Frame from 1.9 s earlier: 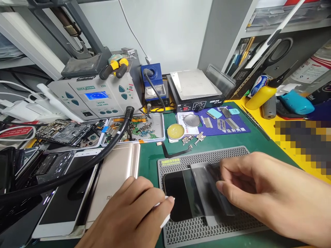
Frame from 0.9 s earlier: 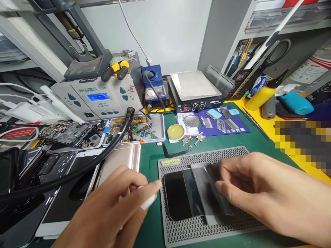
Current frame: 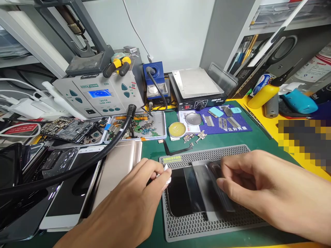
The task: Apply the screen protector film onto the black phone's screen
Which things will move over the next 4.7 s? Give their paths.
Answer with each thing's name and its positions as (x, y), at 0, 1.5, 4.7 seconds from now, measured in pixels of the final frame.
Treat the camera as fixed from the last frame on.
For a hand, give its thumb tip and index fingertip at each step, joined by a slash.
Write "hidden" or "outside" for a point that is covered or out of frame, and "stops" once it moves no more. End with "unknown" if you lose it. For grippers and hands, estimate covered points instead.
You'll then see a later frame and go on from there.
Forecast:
small white cleaning wipe: (167, 176) (168, 186) (163, 179)
left hand: (151, 186)/(173, 178) (147, 187)/(167, 180) (148, 182)/(158, 187)

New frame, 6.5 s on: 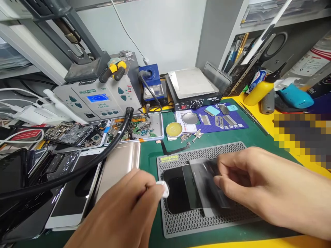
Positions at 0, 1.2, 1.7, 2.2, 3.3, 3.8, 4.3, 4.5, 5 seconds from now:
small white cleaning wipe: (163, 189) (159, 172) (174, 205) (162, 180) hidden hidden hidden hidden hidden
screen protector film with clear backing: (214, 183) (216, 184) (215, 183) (216, 184) (216, 183) (217, 184) (215, 185) (218, 189) (223, 189)
left hand: (148, 199)/(163, 196) (146, 177)/(155, 178) (161, 211)/(174, 205) (148, 190)/(163, 186) unknown
right hand: (217, 175)/(238, 195) (215, 190)/(243, 197) (215, 188)/(244, 196) (215, 188)/(241, 196) (218, 175)/(242, 195) (221, 179)/(243, 193) (219, 176)/(235, 191) (219, 179)/(237, 193) (227, 170)/(248, 194)

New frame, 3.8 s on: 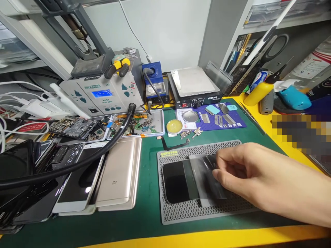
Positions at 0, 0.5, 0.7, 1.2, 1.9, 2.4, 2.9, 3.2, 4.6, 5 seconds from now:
screen protector film with clear backing: (213, 178) (211, 178) (214, 181) (219, 181) (219, 181) (219, 182) (220, 179) (213, 171) (202, 174) (199, 174)
right hand: (217, 174)/(237, 186) (216, 170)/(230, 184) (215, 173)/(232, 185) (223, 164)/(241, 186) (218, 189)/(256, 220) (214, 190)/(249, 224) (223, 186)/(243, 195) (213, 176)/(237, 192) (204, 185)/(223, 195) (200, 185)/(215, 195)

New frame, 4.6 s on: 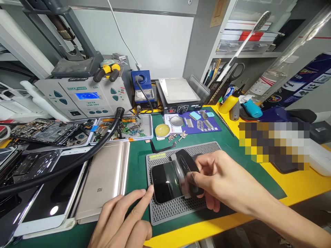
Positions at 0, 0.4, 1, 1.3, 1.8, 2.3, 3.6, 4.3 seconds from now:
screen protector film with clear backing: (187, 172) (184, 172) (181, 173) (179, 174) (176, 175) (173, 175) (169, 177) (165, 178)
right hand: (189, 181)/(204, 187) (185, 182)/(198, 188) (182, 181)/(196, 189) (180, 182)/(195, 190) (179, 183)/(194, 190) (174, 181)/(190, 188) (170, 181)/(186, 188) (169, 182)/(186, 190)

